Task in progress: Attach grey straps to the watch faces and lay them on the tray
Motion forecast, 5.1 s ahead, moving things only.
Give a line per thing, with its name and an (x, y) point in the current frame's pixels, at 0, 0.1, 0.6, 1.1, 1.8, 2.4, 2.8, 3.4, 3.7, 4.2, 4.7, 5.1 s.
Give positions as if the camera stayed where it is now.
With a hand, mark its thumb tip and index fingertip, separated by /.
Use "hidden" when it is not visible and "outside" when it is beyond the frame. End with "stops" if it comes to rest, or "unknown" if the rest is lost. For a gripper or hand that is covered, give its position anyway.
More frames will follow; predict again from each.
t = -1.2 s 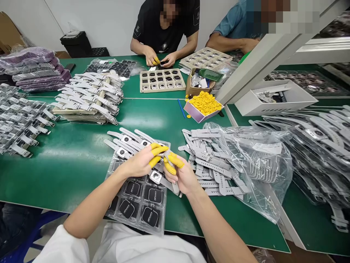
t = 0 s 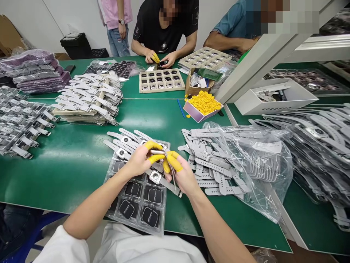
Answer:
square watch face: (157, 152) (155, 150) (156, 145) (161, 153) (163, 155) (151, 150) (133, 166) (138, 172) stops
square watch face: (118, 167) (118, 167) (118, 167) (118, 167) (118, 167) (118, 167) (118, 167) (118, 167) (118, 167) (119, 168) (122, 154) (160, 150)
grey perforated strap: (171, 167) (169, 168) (163, 170) hidden hidden hidden (115, 154) (119, 158) (121, 160) (121, 160) hidden hidden
grey buckle strap: hidden hidden (167, 152) (166, 158) (166, 159) (166, 159) (148, 171) (151, 181) (152, 181) (152, 181) (152, 181) hidden
grey perforated strap: hidden hidden hidden hidden hidden hidden hidden hidden hidden hidden (197, 134) (165, 158)
left hand: (163, 156)/(163, 150) (162, 153)/(159, 149) (159, 147)/(161, 140) (160, 156)/(173, 149) (163, 161)/(173, 150) (145, 153)/(157, 140) (122, 160)/(126, 163) (126, 162)/(123, 163) (113, 173)/(117, 169) (117, 170)/(117, 167) (125, 159)/(126, 156) (157, 154)/(170, 146)
right hand: (167, 155)/(164, 162) (165, 157)/(162, 165) (166, 158)/(168, 163) (166, 158)/(167, 164) (168, 157)/(171, 164) (163, 163)/(162, 165) (156, 175)/(151, 174) (161, 175)/(163, 175) (197, 140)/(201, 132) (192, 141)/(193, 133) (200, 138)/(197, 137) (164, 160)/(163, 165)

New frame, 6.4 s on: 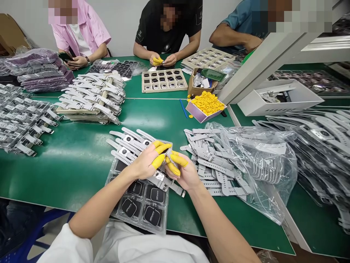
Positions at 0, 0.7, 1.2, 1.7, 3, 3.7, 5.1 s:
square watch face: (164, 151) (160, 147) (150, 137) (164, 150) (165, 154) (147, 147) (119, 166)
grey perforated strap: (170, 157) (176, 167) (162, 160) (169, 174) hidden (130, 139) (106, 158)
grey buckle strap: hidden hidden (170, 152) (169, 153) hidden (161, 155) (133, 174)
left hand: (164, 157)/(173, 148) (166, 152)/(164, 148) (154, 139)/(154, 132) (161, 154)/(174, 146) (163, 160)/(175, 151) (135, 148)/(143, 149) (156, 201)/(151, 201)
right hand: (169, 154)/(169, 162) (169, 152)/(166, 159) (169, 153)/(169, 157) (168, 155)/(168, 160) (166, 155)/(169, 161) (167, 160)/(168, 169) (227, 147)/(211, 151)

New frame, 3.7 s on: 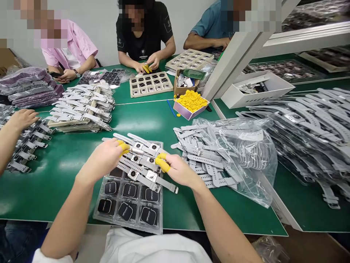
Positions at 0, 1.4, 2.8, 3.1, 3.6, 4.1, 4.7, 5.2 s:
square watch face: (137, 150) (113, 171) stops
square watch face: (151, 194) (152, 196) (154, 153) (154, 151) (152, 152) (124, 136) (153, 152) (154, 154)
grey perforated strap: (119, 144) (101, 165) stops
grey buckle strap: (151, 156) (127, 178) stops
grey perforated strap: hidden (176, 139) (152, 158) (154, 157) (154, 156) (139, 149) hidden hidden
left hand: (125, 152)/(133, 153) (150, 202)/(146, 203) (150, 156)/(161, 147) (152, 156)/(162, 147) (154, 156)/(160, 148) (133, 133)/(132, 134) (151, 157)/(164, 148) (154, 157)/(165, 146)
right hand: (155, 160)/(158, 169) (202, 141)/(193, 146) (155, 156)/(158, 162) (157, 153)/(161, 163) (156, 154)/(160, 161) (153, 157)/(153, 166) (155, 157)/(157, 163) (158, 154)/(163, 161)

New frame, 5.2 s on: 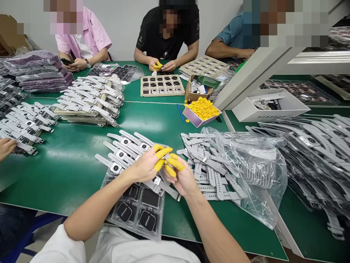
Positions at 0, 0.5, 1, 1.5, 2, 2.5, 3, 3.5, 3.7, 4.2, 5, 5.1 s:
square watch face: (162, 156) (162, 159) (153, 152) (159, 204) (155, 197) stops
square watch face: (131, 191) (131, 191) (131, 191) hidden hidden hidden (132, 193) (157, 152) (161, 156) (160, 157) (140, 145) (130, 141)
grey perforated strap: hidden hidden hidden (133, 185) (139, 186) (144, 188) stops
grey buckle strap: (167, 158) (167, 159) (166, 161) (175, 210) (172, 208) (170, 211) stops
grey perforated strap: hidden hidden hidden hidden hidden (217, 146) (196, 154) (163, 163) (163, 163) (164, 160) (153, 160) (147, 156)
left hand: (161, 160)/(174, 150) (162, 163)/(171, 157) (138, 149)/(149, 146) (139, 193)/(144, 201) (144, 190)/(141, 192) (129, 196)/(129, 193) (133, 194)/(129, 193) (153, 161)/(161, 149) (155, 163)/(170, 154) (156, 163)/(168, 153) (148, 149)/(144, 147) (139, 141)/(135, 141)
right hand: (167, 158)/(171, 165) (166, 160)/(168, 166) (169, 163)/(169, 170) (197, 159)/(202, 156) (205, 157)/(206, 153) (226, 148)/(226, 144) (198, 154)/(200, 142) (163, 167)/(161, 170) (162, 167)/(161, 170) (164, 163)/(164, 169) (158, 163)/(154, 173) (156, 164)/(153, 175)

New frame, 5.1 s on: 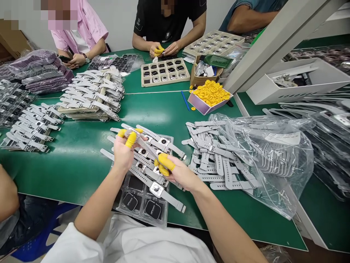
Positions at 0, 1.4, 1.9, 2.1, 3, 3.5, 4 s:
square watch face: (130, 134) (158, 151) (160, 151) (161, 153) (131, 174) (135, 183) (135, 183)
grey buckle strap: hidden (163, 155) (165, 152) (163, 156) (148, 185) (149, 193) (149, 196)
left hand: (137, 134)/(135, 134) (155, 155)/(168, 147) (160, 158)/(169, 147) (160, 160)/(167, 150) (119, 171)/(127, 173) (127, 176)/(129, 180) (111, 184)/(116, 178)
right hand: (158, 156)/(156, 167) (162, 154)/(165, 161) (163, 153)/(166, 161) (162, 154)/(166, 162) (191, 147)/(199, 141) (207, 149)/(208, 144) (204, 149)/(208, 146)

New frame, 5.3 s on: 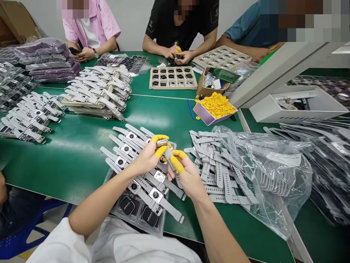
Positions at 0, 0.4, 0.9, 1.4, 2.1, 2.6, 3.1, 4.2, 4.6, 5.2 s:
square watch face: (162, 142) (166, 153) (168, 152) (166, 154) (140, 130) (166, 153) (166, 152) (169, 154) (167, 155) (157, 147)
grey perforated strap: (171, 160) (171, 161) (174, 159) (172, 159) (153, 156) (166, 176) hidden hidden hidden hidden
left hand: (168, 147)/(168, 141) (163, 159)/(178, 150) (166, 158)/(178, 149) (167, 158)/(175, 153) (149, 129)/(147, 126) (161, 156)/(178, 151) (162, 155)/(177, 149) (168, 160)/(180, 150) (167, 160)/(175, 155) (143, 146)/(157, 140)
right hand: (170, 157)/(168, 156) (171, 159)/(169, 166) (174, 154)/(174, 164) (172, 155)/(171, 165) (170, 157)/(170, 164) (169, 158)/(169, 165) (170, 157)/(173, 164) (176, 157)/(176, 163) (172, 157)/(174, 165) (172, 160)/(169, 162)

